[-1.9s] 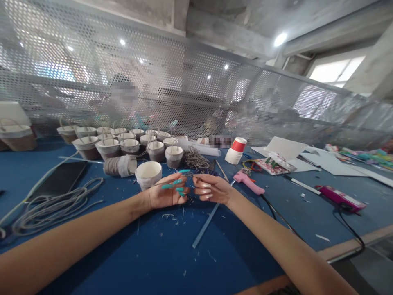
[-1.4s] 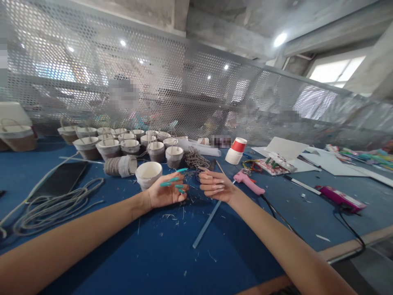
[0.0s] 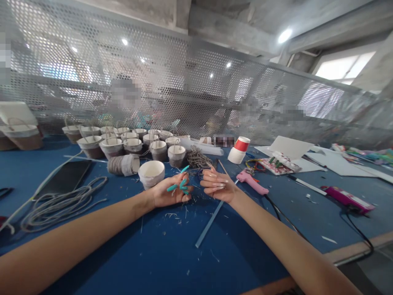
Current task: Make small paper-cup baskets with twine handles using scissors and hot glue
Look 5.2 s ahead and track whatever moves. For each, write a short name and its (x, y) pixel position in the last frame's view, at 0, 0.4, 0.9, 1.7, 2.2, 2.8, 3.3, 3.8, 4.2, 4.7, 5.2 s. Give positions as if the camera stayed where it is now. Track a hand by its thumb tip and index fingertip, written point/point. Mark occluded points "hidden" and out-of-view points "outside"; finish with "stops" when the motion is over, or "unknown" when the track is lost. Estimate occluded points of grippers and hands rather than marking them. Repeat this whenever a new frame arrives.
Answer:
short piece of twine: (196, 170) (195, 169) (192, 168) (196, 171) (194, 181) (191, 178) (195, 173) (194, 174) (195, 172) (196, 174) (198, 172)
left hand: (185, 175)/(182, 181) (185, 173)/(183, 180) (183, 168)/(177, 179) (189, 172)/(189, 182) (191, 175)/(188, 190) (189, 174)/(183, 183) (192, 180)/(187, 185) (189, 173)/(186, 182) (191, 178)/(192, 180) (194, 186)/(193, 187) (197, 187)/(193, 187)
right hand: (207, 167)/(217, 177) (205, 167)/(214, 178) (205, 165)/(214, 175) (205, 172)/(211, 180) (199, 184)/(199, 191) (200, 182)/(200, 185) (199, 176)/(203, 186) (196, 175)/(198, 184) (197, 173)/(199, 181) (200, 171)/(208, 179) (203, 168)/(212, 177)

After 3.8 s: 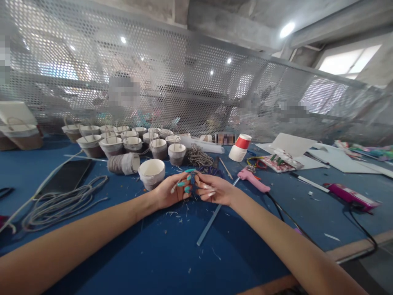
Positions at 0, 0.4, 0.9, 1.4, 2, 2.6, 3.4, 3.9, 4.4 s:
short piece of twine: (195, 172) (195, 171) (197, 172) (198, 170) (198, 167) (199, 166) (198, 161) (201, 164) (195, 171)
left hand: (189, 171)/(187, 180) (192, 176)/(193, 178) (195, 184)/(193, 186) (197, 186)/(193, 186) (194, 180)/(191, 179) (193, 180)/(194, 174) (186, 173)/(186, 164) (194, 182)/(194, 163) (186, 176)/(186, 180)
right hand: (196, 174)/(199, 182) (197, 171)/(199, 179) (200, 169)/(208, 177) (204, 166)/(213, 175) (204, 164)/(210, 175) (205, 163)/(211, 176) (211, 160)/(217, 171) (207, 163)/(220, 174) (198, 171)/(204, 184)

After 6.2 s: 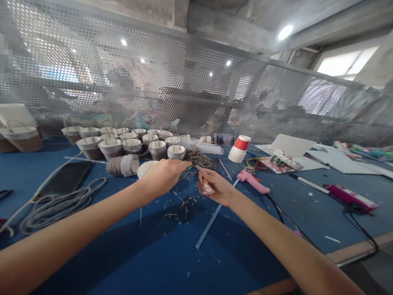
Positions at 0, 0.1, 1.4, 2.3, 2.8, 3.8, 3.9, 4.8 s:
short piece of twine: (195, 166) (195, 166) (200, 160) (200, 161) (202, 165) (200, 156) (200, 156) (204, 154)
right hand: (201, 171)/(202, 180) (201, 171)/(201, 180) (207, 163)/(207, 169) (204, 168)/(205, 174) (204, 170)/(208, 179) (216, 166)/(212, 171) (217, 166)/(213, 171) (212, 164)/(218, 170)

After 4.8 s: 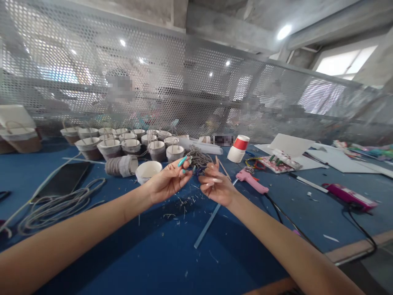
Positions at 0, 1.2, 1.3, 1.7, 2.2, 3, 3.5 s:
left hand: (187, 174)/(185, 162) (185, 170)/(184, 169) (185, 171)/(184, 170) (185, 171)/(184, 168) (184, 170)/(182, 165) (184, 171)/(181, 165) (180, 168)/(178, 167)
right hand: (210, 164)/(216, 170) (216, 155)/(219, 173) (216, 156)/(220, 173) (218, 160)/(219, 172) (216, 161)/(216, 173) (219, 164)/(219, 172) (218, 165)/(219, 171)

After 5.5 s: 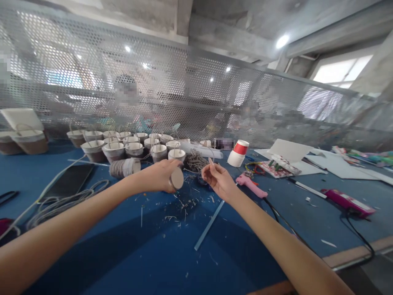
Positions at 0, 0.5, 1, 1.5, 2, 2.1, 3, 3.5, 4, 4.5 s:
twine-wrapped paper cup: hidden (176, 169) (178, 174) (177, 176) (177, 178) (177, 178) (178, 180) (179, 181) (178, 181) (175, 182)
short piece of twine: (201, 164) (196, 173) (194, 171) (192, 172) (191, 172) (191, 172) (189, 176) (189, 178) (190, 186) (177, 192)
right hand: (210, 165)/(206, 170) (200, 173)/(196, 177) (195, 177)/(194, 182) (193, 181)/(193, 188) (194, 178)/(195, 188) (194, 178)/(195, 189) (191, 181)/(193, 193) (189, 184)/(190, 194) (195, 177)/(195, 182) (246, 191)/(248, 178)

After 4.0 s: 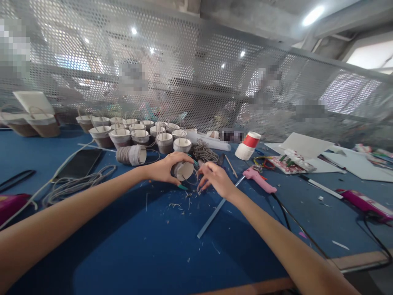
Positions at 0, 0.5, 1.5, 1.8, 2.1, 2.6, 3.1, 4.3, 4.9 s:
twine-wrapped paper cup: (184, 170) (180, 170) (178, 168) (180, 170) (180, 172) (180, 171) (181, 174) (182, 177) (180, 177)
short piece of twine: (196, 176) (181, 181) (180, 181) (183, 182) (184, 180) (187, 179) hidden (187, 181) (186, 182)
pink hot glue gun: (259, 179) (255, 174) (223, 161) (214, 171) (205, 176) (200, 176) (201, 176) (203, 177) (199, 178)
left hand: (180, 183)/(194, 164) (172, 178)/(190, 157) (182, 198)/(179, 157) (186, 195)/(187, 161) (186, 191)/(189, 163) (187, 189)/(190, 162) (188, 187)/(188, 158) (185, 187)/(194, 160) (183, 188)/(193, 161)
right hand: (202, 167)/(201, 172) (253, 185)/(257, 172) (223, 162)/(222, 175) (210, 179)/(211, 180) (200, 184)/(204, 190) (194, 183)/(196, 188) (195, 184)/(200, 191) (195, 184)/(198, 188) (194, 185)/(201, 193)

